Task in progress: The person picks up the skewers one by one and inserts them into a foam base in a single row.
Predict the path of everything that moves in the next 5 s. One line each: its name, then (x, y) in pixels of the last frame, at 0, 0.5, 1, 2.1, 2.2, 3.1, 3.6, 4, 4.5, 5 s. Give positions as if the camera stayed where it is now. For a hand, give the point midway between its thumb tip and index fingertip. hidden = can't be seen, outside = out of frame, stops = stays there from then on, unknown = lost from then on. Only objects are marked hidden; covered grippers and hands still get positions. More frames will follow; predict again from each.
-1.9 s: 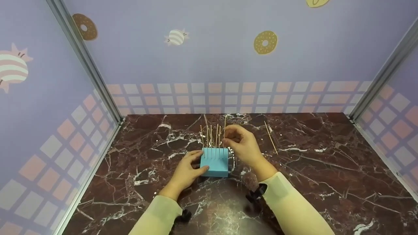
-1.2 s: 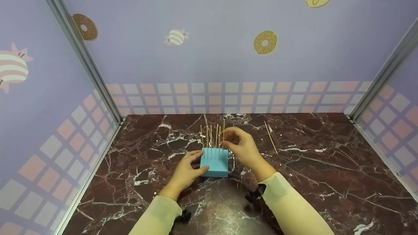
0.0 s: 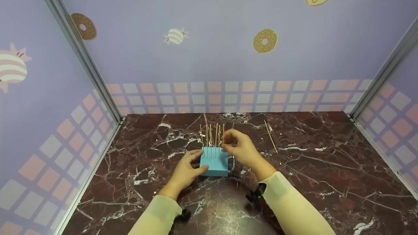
thin wooden skewer: (271, 137) (271, 137) (271, 136) (267, 137) (265, 136) (262, 125) (257, 121) (254, 120) (249, 126) (243, 127)
right hand: (219, 141) (227, 134) (263, 132) (270, 143) (270, 144) (265, 136) (255, 133) (250, 132) (244, 133) (239, 136)

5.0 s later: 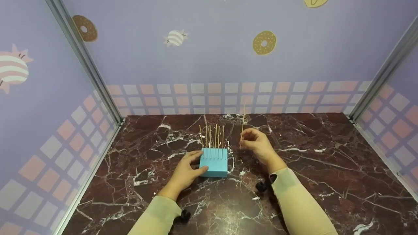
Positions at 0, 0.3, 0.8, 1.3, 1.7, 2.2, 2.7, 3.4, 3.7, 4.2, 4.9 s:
thin wooden skewer: (242, 128) (240, 128) (234, 129) (228, 129) (230, 128) (231, 129) (228, 136) (227, 136) (228, 135) (226, 139) (226, 139)
right hand: (238, 137) (235, 137) (229, 141) (226, 142) (227, 137) (226, 138) (223, 142) (223, 144) (223, 145) (223, 149) (223, 145)

